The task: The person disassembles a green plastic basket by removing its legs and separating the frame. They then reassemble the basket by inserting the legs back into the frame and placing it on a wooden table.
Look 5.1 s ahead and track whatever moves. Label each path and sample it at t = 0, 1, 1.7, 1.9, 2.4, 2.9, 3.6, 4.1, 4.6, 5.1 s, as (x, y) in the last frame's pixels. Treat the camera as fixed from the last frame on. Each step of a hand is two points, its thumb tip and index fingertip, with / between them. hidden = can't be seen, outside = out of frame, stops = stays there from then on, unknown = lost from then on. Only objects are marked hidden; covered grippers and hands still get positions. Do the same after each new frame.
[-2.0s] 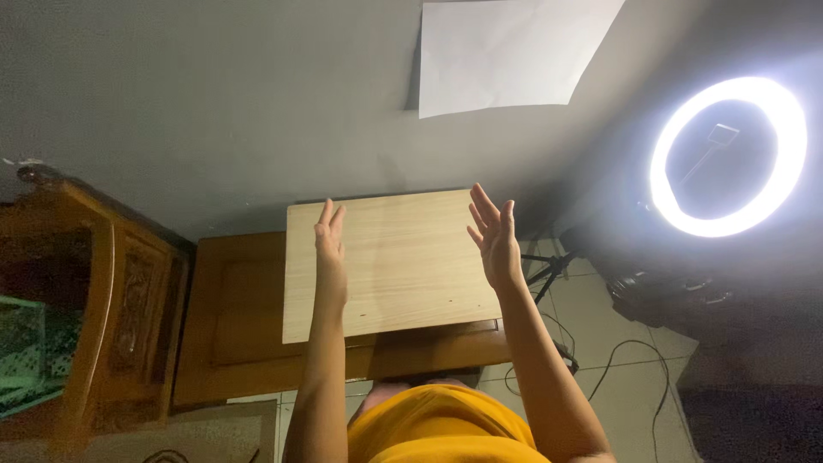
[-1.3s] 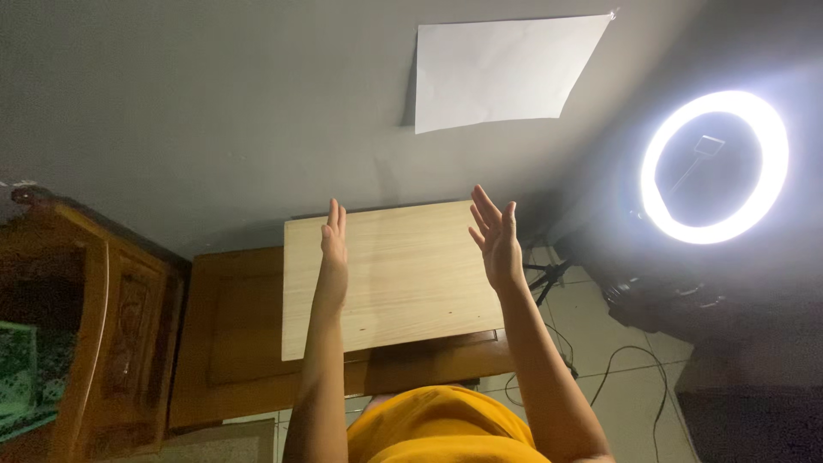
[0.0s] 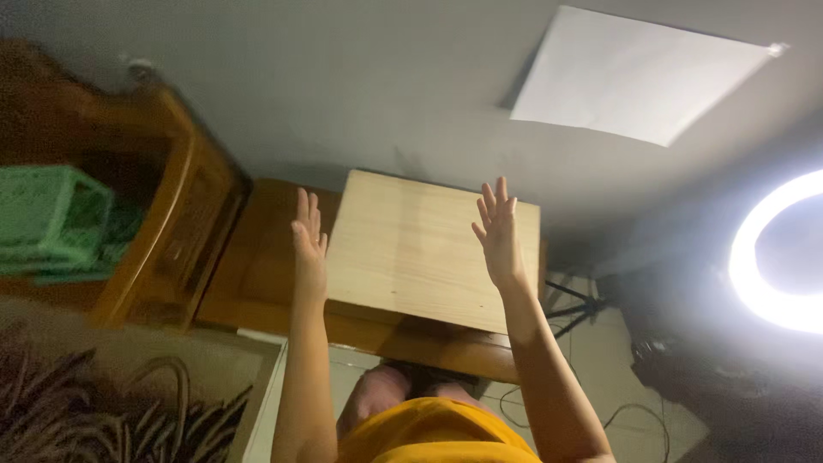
green plastic tiered basket: (54, 224) (54, 224) (54, 224) (54, 224) (54, 224) (95, 233) (60, 196) (123, 164) (230, 225) (351, 230)
left hand: (292, 225)/(302, 190) outside outside outside outside (33, 236)/(43, 246) outside (40, 133)/(61, 157) (161, 176)/(187, 189) (298, 157)/(318, 167)
right hand: (515, 202)/(501, 178) (17, 302)/(33, 289) outside outside/(4, 201) (98, 196)/(123, 195) (138, 229)/(151, 238) (109, 204)/(121, 195) (196, 192)/(218, 186) (304, 271)/(320, 262) (425, 293)/(424, 283)

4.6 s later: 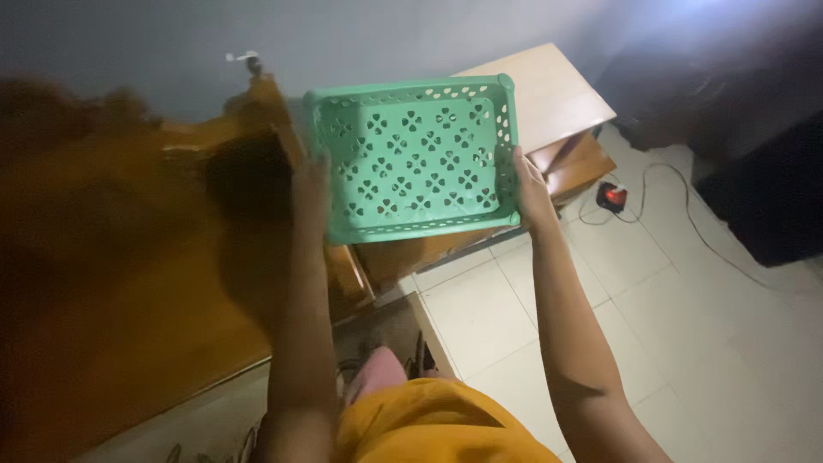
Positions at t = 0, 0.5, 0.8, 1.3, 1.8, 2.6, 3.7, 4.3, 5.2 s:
green plastic tiered basket: (413, 159) (507, 109) (541, 84) (572, 60) (558, 67) (539, 78) (579, 67) (559, 43) (564, 41)
short green plastic leg: hidden hidden hidden hidden hidden hidden (684, 2) outside (639, 10)
short green plastic leg: hidden hidden hidden hidden hidden hidden (690, 55) (586, 103) (567, 100)
left hand: (322, 150)/(331, 162) (413, 74)/(415, 87) (453, 51)/(451, 67) (498, 57)/(483, 43) (496, 72)/(473, 74) (507, 81)/(487, 84) (465, 109)/(473, 115) (446, 83)/(465, 103) (512, 49)/(466, 58)
right hand: (521, 148)/(501, 151) (624, 108)/(590, 118) (654, 72)/(621, 84) (678, 30)/(623, 47) (646, 44)/(608, 58) (605, 72)/(593, 74) (625, 33)/outside (551, 84)/(552, 66) (640, 6)/outside

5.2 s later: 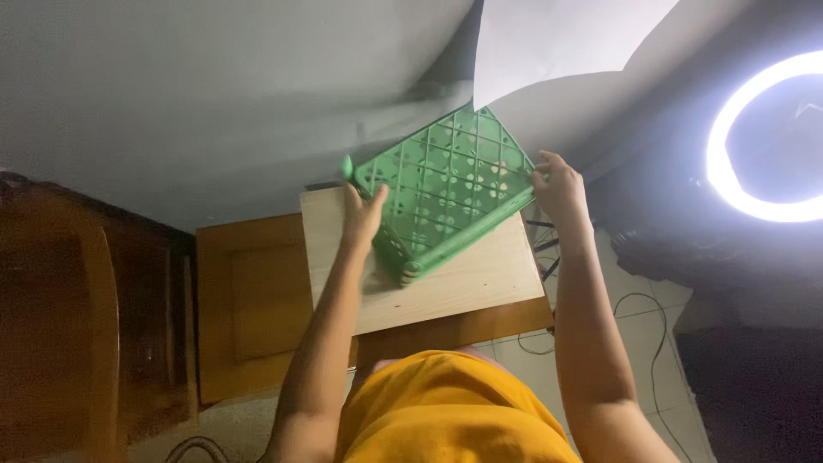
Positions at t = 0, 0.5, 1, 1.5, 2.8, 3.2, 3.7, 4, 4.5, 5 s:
green plastic tiered basket: (444, 190) (427, 190) (420, 192) (415, 195) (419, 199) (413, 205) stops
short green plastic leg: (538, 175) (525, 216) (520, 219) (518, 223) (519, 225) stops
short green plastic leg: (408, 275) (357, 241) (349, 250) stops
left hand: (388, 183)/(345, 174) (376, 160)/(335, 128) (484, 240)/(509, 184) (489, 234)/(506, 189) (502, 236)/(512, 192) (500, 237)/(502, 198) (495, 241)/(501, 200) (498, 239)/(503, 198) (494, 242)/(500, 202) (498, 247)/(500, 202)
right hand: (536, 173)/(543, 151) (504, 224)/(511, 200) (504, 218)/(518, 213) (506, 216)/(517, 221) (505, 212)/(517, 218) (503, 216)/(511, 221) stops

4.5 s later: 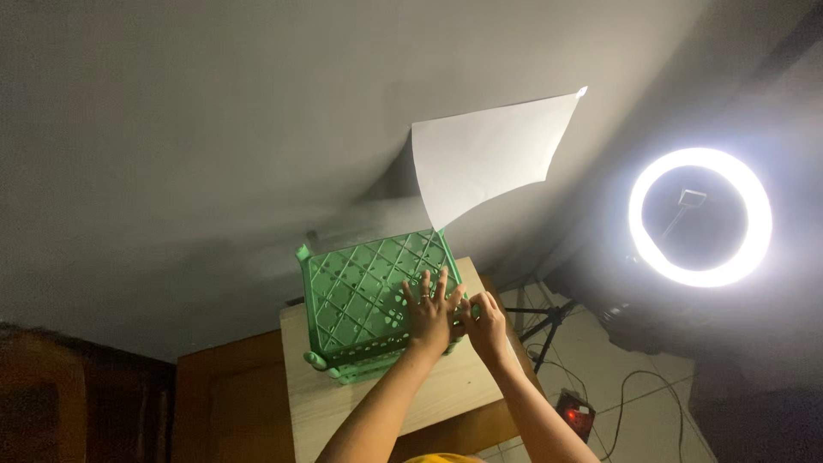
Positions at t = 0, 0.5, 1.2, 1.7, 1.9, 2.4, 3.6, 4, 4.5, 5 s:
green plastic tiered basket: (382, 301) (382, 301) (381, 304) (382, 301) (384, 300) (376, 321) (372, 317) (374, 329) (374, 302) (378, 298)
short green plastic leg: (475, 310) (476, 307) (479, 316) (478, 314) (481, 315) (479, 321) (471, 330) (535, 286) (495, 313) (475, 326)
left hand: (463, 322)/(460, 284) (467, 326)/(460, 284) (468, 340)/(457, 278) (464, 335)/(458, 274) (450, 320)/(463, 271) (452, 330)/(457, 286) (467, 352)/(458, 299) (471, 356)/(460, 296) (455, 291)/(419, 244) (448, 293)/(413, 249)
right hand: (465, 301)/(471, 307) (468, 301)/(474, 306) (465, 309)/(474, 313) (465, 324)/(476, 312) (467, 316)/(476, 312) (464, 317)/(478, 318) (461, 329)/(474, 328) (512, 264)/(516, 269) (485, 267)/(486, 262) (471, 315)/(470, 323)

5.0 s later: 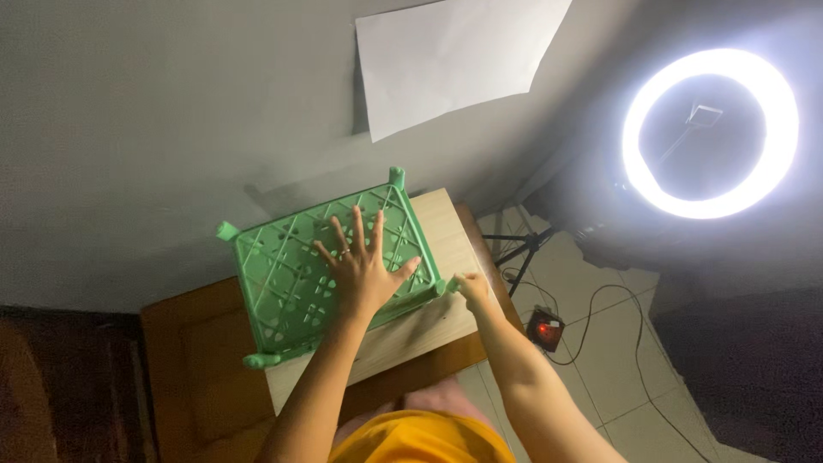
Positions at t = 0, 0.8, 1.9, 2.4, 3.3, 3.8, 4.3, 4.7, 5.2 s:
green plastic tiered basket: (337, 270) (331, 284) (329, 284) (331, 286) (326, 281) (327, 281) (328, 277) (316, 289) (324, 279)
short green plastic leg: (397, 177) (397, 177) (387, 186) (395, 203) (439, 211) (451, 267) (433, 261) stops
left hand: (418, 262)/(376, 212) (412, 227)/(363, 193) (405, 213)/(375, 192) (414, 220)/(379, 199) (410, 215)/(373, 186) (408, 212)/(379, 193) (407, 202)/(376, 183) (248, 239)/(265, 249) (268, 365)/(232, 313)
right hand: (450, 270)/(448, 279) (434, 180)/(438, 170) (377, 179)/(377, 174) (403, 197)/(399, 192) (437, 202)/(446, 199) (448, 266)/(454, 262) (454, 261)/(452, 252) (450, 204)/(442, 197) (252, 368)/(253, 334)

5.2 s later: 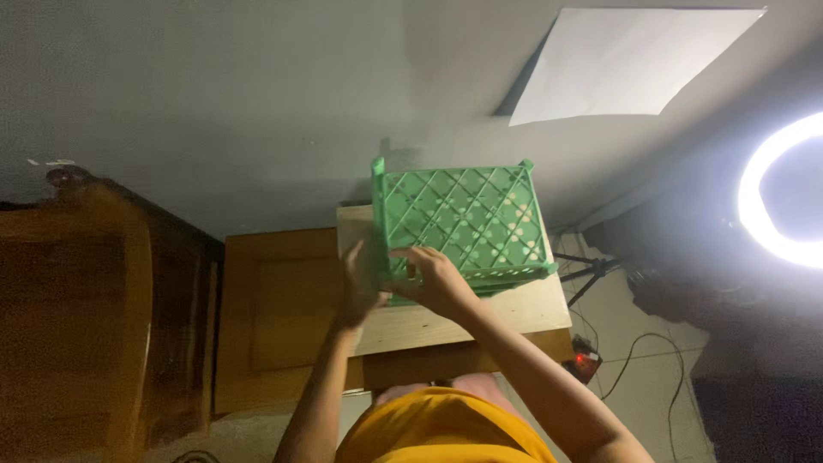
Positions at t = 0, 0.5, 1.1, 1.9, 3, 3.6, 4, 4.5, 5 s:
green plastic tiered basket: (460, 229) (458, 229) (444, 236) (463, 227) (440, 217) (469, 225) (459, 226) (455, 217) (450, 220)
short green plastic leg: (390, 284) (393, 275) (502, 182) (557, 294) (525, 297) stops
left hand: (394, 291)/(364, 240) (418, 282)/(397, 234) (408, 291)/(395, 235) (401, 170)/(378, 160) (355, 200)/(346, 192) (418, 295)/(402, 276) (462, 225)/(461, 214) (493, 211)/(492, 169) (484, 200)/(470, 162)
right hand: (394, 284)/(397, 256) (379, 279)/(392, 273) (490, 166)/(485, 163) (555, 288)/(554, 290) (518, 222)/(552, 210) (515, 197)/(519, 191) (494, 192)/(508, 185) (491, 183)/(502, 166) (504, 206)/(497, 205)

